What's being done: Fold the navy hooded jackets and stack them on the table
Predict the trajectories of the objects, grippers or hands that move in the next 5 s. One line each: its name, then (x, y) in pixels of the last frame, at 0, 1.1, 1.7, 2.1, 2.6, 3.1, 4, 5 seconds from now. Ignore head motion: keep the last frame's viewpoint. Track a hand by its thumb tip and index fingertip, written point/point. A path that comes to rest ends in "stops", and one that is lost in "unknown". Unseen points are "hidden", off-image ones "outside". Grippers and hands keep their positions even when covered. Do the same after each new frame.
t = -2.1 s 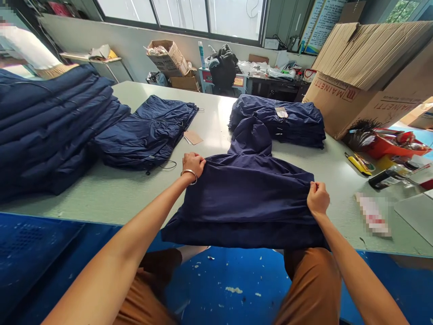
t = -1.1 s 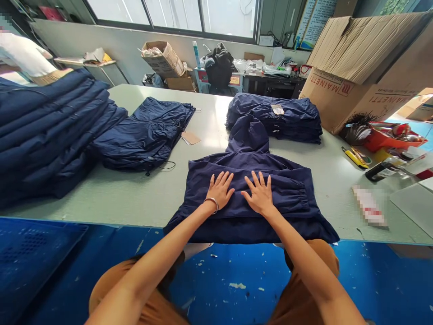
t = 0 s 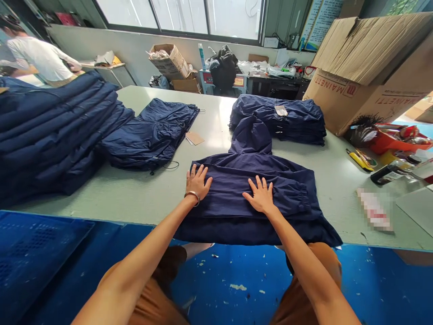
navy hooded jacket: (252, 191) (250, 188) (252, 189) (251, 189) (252, 193) (248, 194) (247, 198) (252, 203)
left hand: (212, 177)/(210, 168) (232, 189)/(231, 178) (206, 183)/(203, 174) (204, 184)/(200, 175) (202, 191)/(199, 180) (203, 164)/(204, 160) (238, 137)/(237, 138) (226, 199)/(229, 201)
right hand: (241, 192)/(247, 179) (274, 192)/(276, 181) (277, 193)/(278, 182) unknown

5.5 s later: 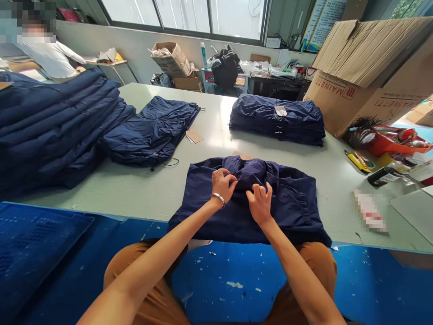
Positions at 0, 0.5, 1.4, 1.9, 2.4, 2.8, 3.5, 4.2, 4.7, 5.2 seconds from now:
left hand: (235, 179)/(235, 180) (230, 185)/(232, 185) (224, 193)/(224, 196) (226, 203)/(226, 193) (230, 211)/(235, 212) (236, 221)/(244, 212) (233, 187)/(237, 189) (223, 190)/(226, 192) (225, 173)/(225, 177) (223, 182)/(220, 174)
right hand: (251, 195)/(244, 196) (259, 217)/(256, 221) (283, 197)/(281, 198) (282, 201)/(279, 198) (265, 212)/(261, 211) (248, 222)/(244, 212) (276, 191)/(272, 192) (278, 189)/(275, 190) (272, 177)/(276, 178) (276, 181)/(281, 181)

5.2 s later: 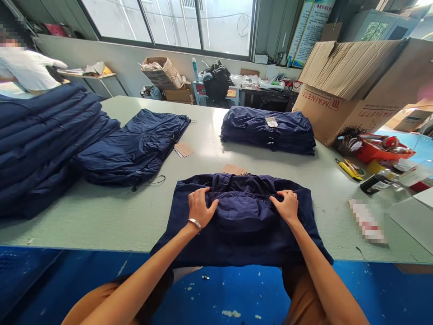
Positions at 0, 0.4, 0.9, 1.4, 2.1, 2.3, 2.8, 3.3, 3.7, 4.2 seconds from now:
navy hooded jacket: (242, 220) (243, 222) (243, 221) (242, 220) (243, 220) (243, 222) (243, 221) (242, 215) stops
left hand: (216, 199)/(212, 190) (216, 199)/(209, 198) (220, 197)/(217, 195) (213, 201)/(209, 191) (231, 212)/(227, 196) (231, 212)/(227, 197) (232, 180)/(237, 176) (237, 175)/(240, 176) stops
right hand: (272, 195)/(277, 194) (271, 194)/(271, 197) (264, 195)/(267, 197) (272, 197)/(272, 195) unknown

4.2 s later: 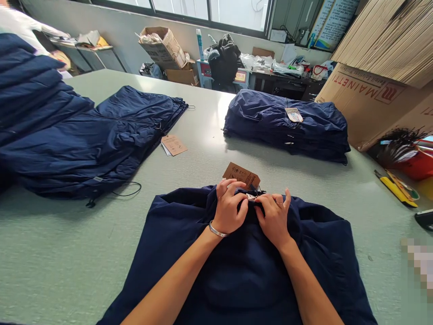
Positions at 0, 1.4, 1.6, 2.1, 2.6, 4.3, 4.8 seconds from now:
navy hooded jacket: (250, 262) (249, 261) (249, 260) (248, 259) (248, 264) (248, 265) (248, 251)
left hand: (246, 198)/(249, 202) (235, 192)/(235, 192) (233, 192)/(233, 191) (256, 207)/(256, 188) (256, 207)/(255, 187) (211, 209)/(210, 199) (218, 170)/(215, 164)
right hand: (257, 203)/(253, 201) (256, 191)/(255, 192) (258, 192)/(256, 193) (257, 189)/(256, 191) (268, 202)/(268, 185) (291, 216)/(286, 208) (293, 182)/(290, 173)

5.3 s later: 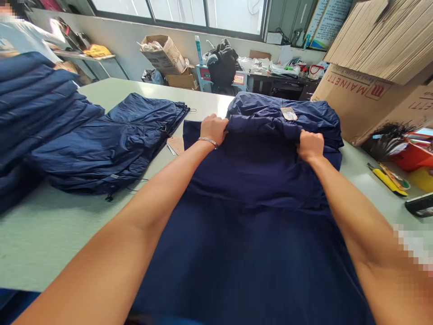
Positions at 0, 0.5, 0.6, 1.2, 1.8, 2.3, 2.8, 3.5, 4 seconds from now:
navy hooded jacket: (253, 217) (258, 209) (254, 213) (243, 227) (254, 227) (256, 235) (255, 239) (259, 251) (259, 243)
left hand: (226, 131)/(223, 127) (217, 136)/(215, 133) (209, 141)/(210, 138) (164, 235)/(185, 222) (178, 248)/(198, 230) (177, 268)/(198, 246) (189, 271)/(207, 255) (216, 307)/(230, 298) (250, 286)/(250, 286)
right hand: (299, 141)/(300, 138) (305, 152)/(301, 148) (307, 160)/(301, 156) (283, 261)/(270, 246) (309, 261)/(287, 238) (316, 262)/(298, 237) (320, 269)/(297, 250) (302, 307)/(294, 303) (275, 294)/(276, 282)

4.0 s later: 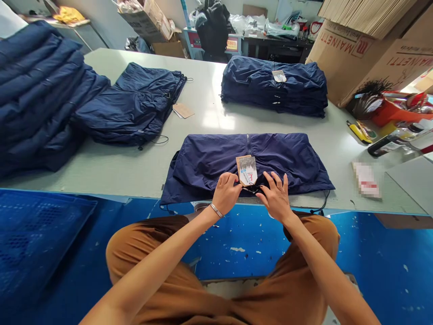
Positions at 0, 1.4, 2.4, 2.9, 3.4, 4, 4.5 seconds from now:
left hand: (242, 186)/(242, 188) (242, 179)/(242, 180) (236, 182)/(237, 187) (226, 190)/(228, 184) (224, 192)/(229, 177) (215, 182)/(216, 177) (202, 189)/(206, 187)
right hand: (258, 193)/(260, 189) (267, 181)/(262, 182) (274, 180)/(271, 183) (281, 191)/(271, 180) (278, 186)/(271, 175) (287, 176)/(284, 172) (293, 180)/(295, 188)

